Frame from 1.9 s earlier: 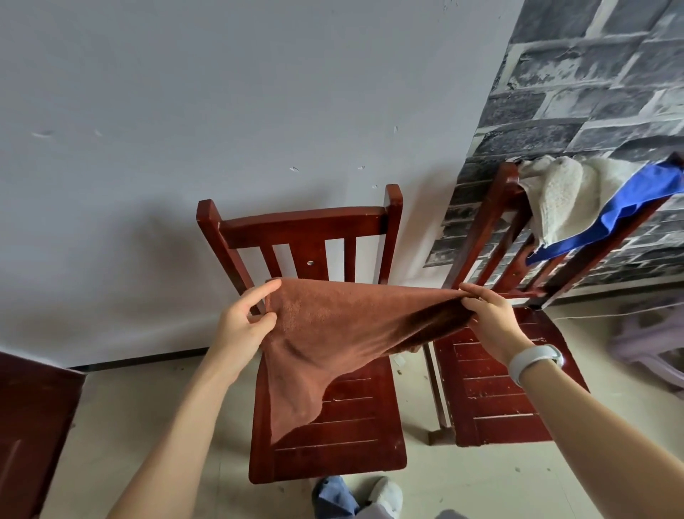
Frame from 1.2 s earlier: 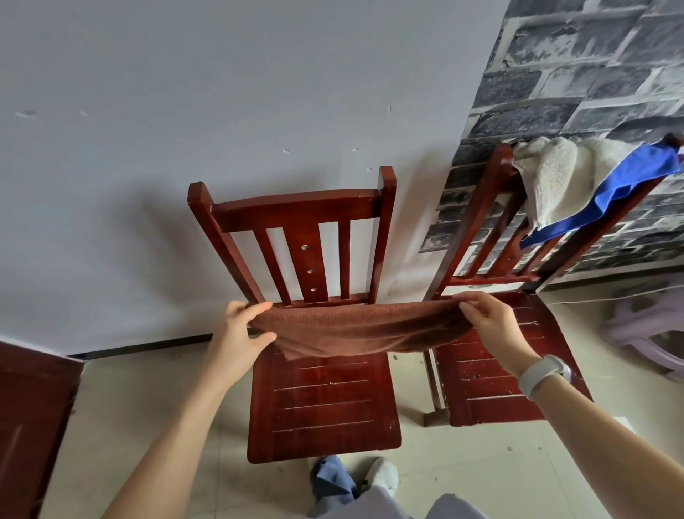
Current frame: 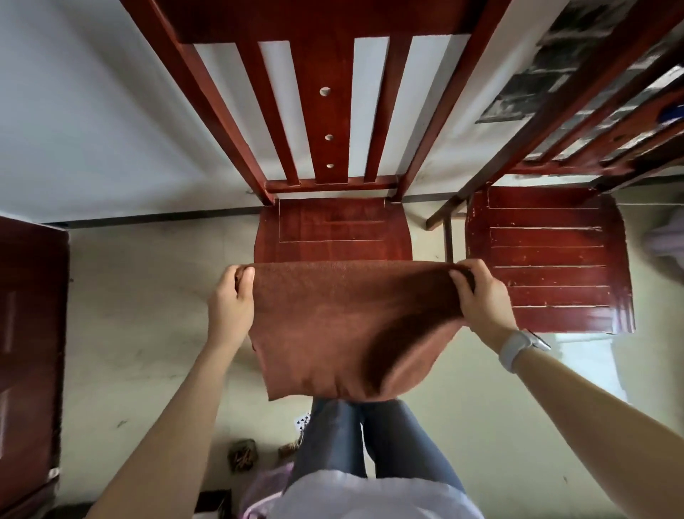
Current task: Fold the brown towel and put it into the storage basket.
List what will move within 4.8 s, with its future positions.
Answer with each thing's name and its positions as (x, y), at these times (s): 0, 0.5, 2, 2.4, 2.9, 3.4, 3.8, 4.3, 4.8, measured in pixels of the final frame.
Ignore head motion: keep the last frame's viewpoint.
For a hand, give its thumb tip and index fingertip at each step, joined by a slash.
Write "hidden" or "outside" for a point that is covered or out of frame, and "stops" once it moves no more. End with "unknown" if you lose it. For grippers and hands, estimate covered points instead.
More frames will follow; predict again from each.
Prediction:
brown towel: (347, 326) (337, 276) (340, 272) (340, 274) (339, 271) (351, 270) (371, 313) (373, 393) (343, 298)
left hand: (245, 268)/(249, 275) (262, 203)/(259, 204) (278, 360)/(281, 358) (279, 356)/(280, 357) (251, 317)/(257, 305) (227, 263)/(226, 257) (233, 301)/(234, 292) (233, 377)/(238, 368) (245, 255)/(247, 252)
right hand: (451, 269)/(454, 266) (408, 206)/(413, 196) (422, 348)/(421, 349) (421, 350)/(418, 351) (440, 306)/(428, 296) (487, 240)/(483, 230) (522, 282)/(510, 272) (507, 357)/(493, 344) (439, 243)/(433, 233)

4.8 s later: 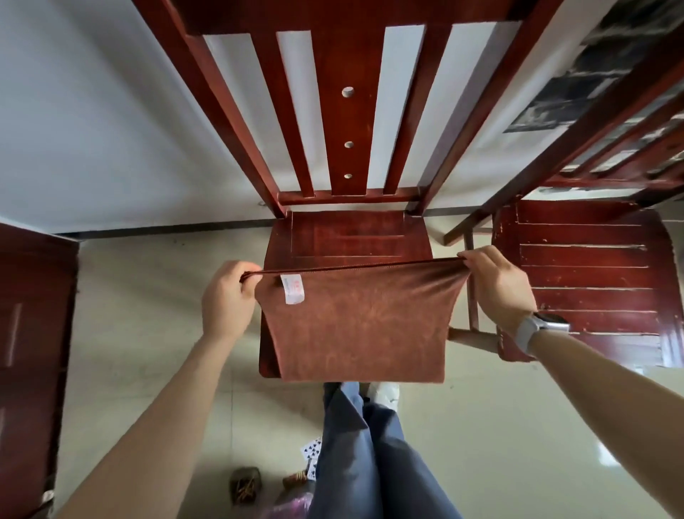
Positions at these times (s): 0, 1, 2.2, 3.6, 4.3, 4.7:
brown towel: (361, 323) (350, 297) (352, 307) (349, 306) (315, 303) (311, 309)
left hand: (253, 273)/(256, 269) (267, 306)/(269, 302) (324, 318)/(319, 296) (313, 342)/(298, 322) (292, 330)/(297, 326) (294, 331)/(295, 335)
right hand: (472, 263)/(464, 251) (446, 318)/(438, 305) (391, 322)/(390, 304) (426, 328)/(422, 335) (319, 311)/(317, 298) (314, 272)/(313, 256)

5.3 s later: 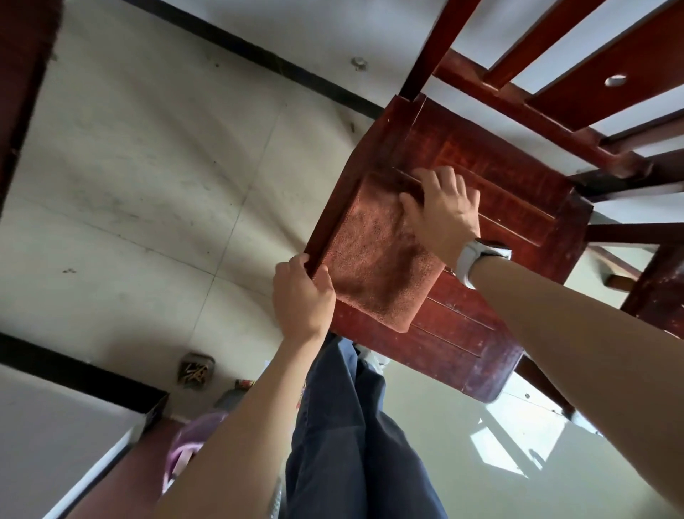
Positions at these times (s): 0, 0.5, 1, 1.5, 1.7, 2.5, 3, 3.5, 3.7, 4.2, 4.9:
brown towel: (379, 251) (386, 246) (387, 259) (431, 270) (428, 270) (566, 405) outside outside outside outside outside
left hand: (316, 265)/(309, 259) (354, 286)/(345, 246) (404, 246)/(426, 211) (419, 237)/(398, 209) (424, 222)/(404, 214) (623, 371)/(590, 330) outside outside outside outside outside
right hand: (405, 193)/(416, 173) (385, 316)/(389, 274) (390, 304)/(412, 307) (503, 292)/(513, 294) (482, 294)/(476, 298) (668, 488)/(677, 461) outside outside outside outside outside

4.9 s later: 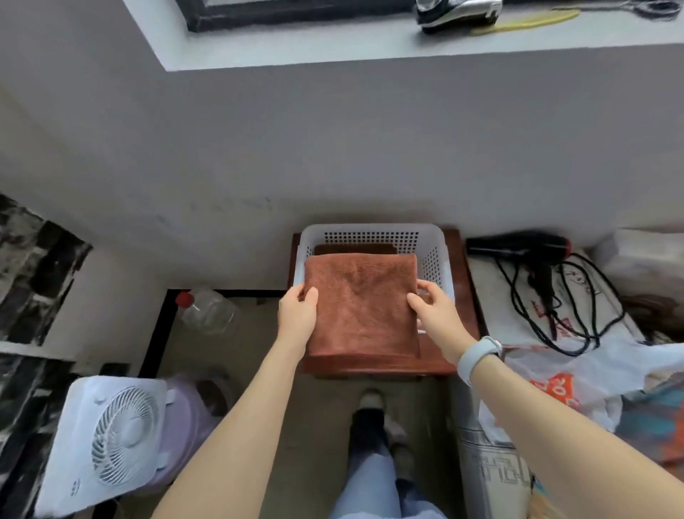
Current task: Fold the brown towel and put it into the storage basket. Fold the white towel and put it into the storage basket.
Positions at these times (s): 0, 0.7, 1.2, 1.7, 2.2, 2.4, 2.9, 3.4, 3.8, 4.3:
brown towel: (361, 306) (354, 285) (357, 286) (346, 266) (346, 266) hidden hidden hidden hidden hidden
left hand: (311, 286)/(313, 282) (342, 270)/(334, 247) (347, 271)/(338, 246) (259, 303)/(251, 287) outside outside unknown
right hand: (409, 289)/(405, 281) (367, 283)/(368, 258) (369, 282)/(367, 258) (326, 278)/(315, 270) outside outside unknown

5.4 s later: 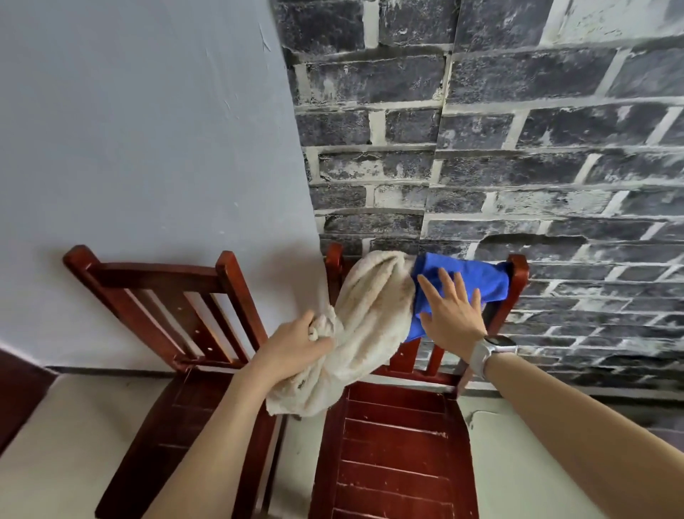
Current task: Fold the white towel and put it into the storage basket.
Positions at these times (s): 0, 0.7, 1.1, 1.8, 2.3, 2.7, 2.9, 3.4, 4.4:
white towel with orange pattern: (353, 326) (286, 412) (275, 429) (394, 380) (386, 376) (425, 387) (396, 393) (347, 384) (326, 368)
left hand: (334, 340)/(324, 337) (268, 385)/(261, 393) (282, 373)/(293, 351) (309, 312)/(324, 306) (387, 345)/(387, 319) (395, 311)/(407, 321) (398, 321)/(407, 326) (308, 337)/(323, 306) (307, 339)/(326, 308)
right hand: (421, 309)/(419, 270) (322, 405)/(314, 393) (312, 387)/(307, 382) (387, 350)/(386, 349) (390, 319)/(393, 329) (468, 347)/(465, 336) (431, 394)/(429, 393) (389, 372)/(388, 369) (345, 397)/(357, 377)

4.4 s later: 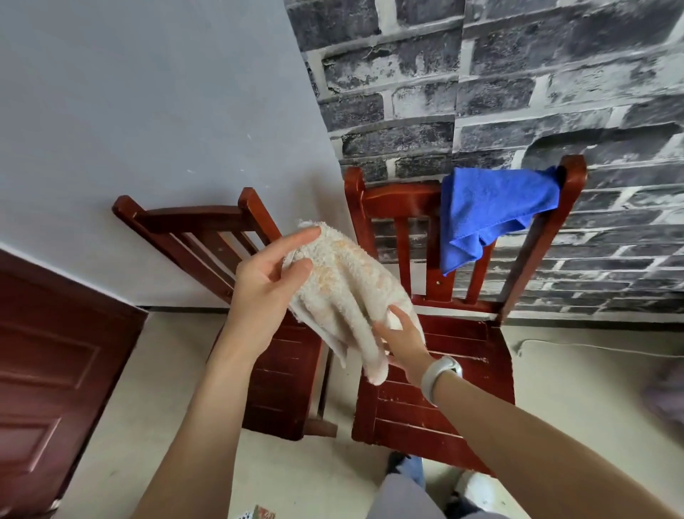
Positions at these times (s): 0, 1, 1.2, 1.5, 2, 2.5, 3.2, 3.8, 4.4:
white towel with orange pattern: (347, 294) (377, 302) (383, 313) (394, 344) (408, 333) (416, 339) (468, 403) outside outside
left hand: (310, 261)/(322, 227) (315, 307)/(314, 262) (320, 305)/(316, 262) (319, 304)/(318, 273) (336, 310)/(338, 286) (348, 307)/(354, 282) (376, 379)/(383, 363) (360, 495)/(364, 455) (376, 504)/(373, 500)
right hand: (371, 322)/(385, 305) (488, 268)/(483, 266) (495, 263)/(480, 263) (450, 301)/(442, 313) (501, 309)/(492, 315) (520, 340)/(511, 352) (624, 414)/(602, 410) outside outside

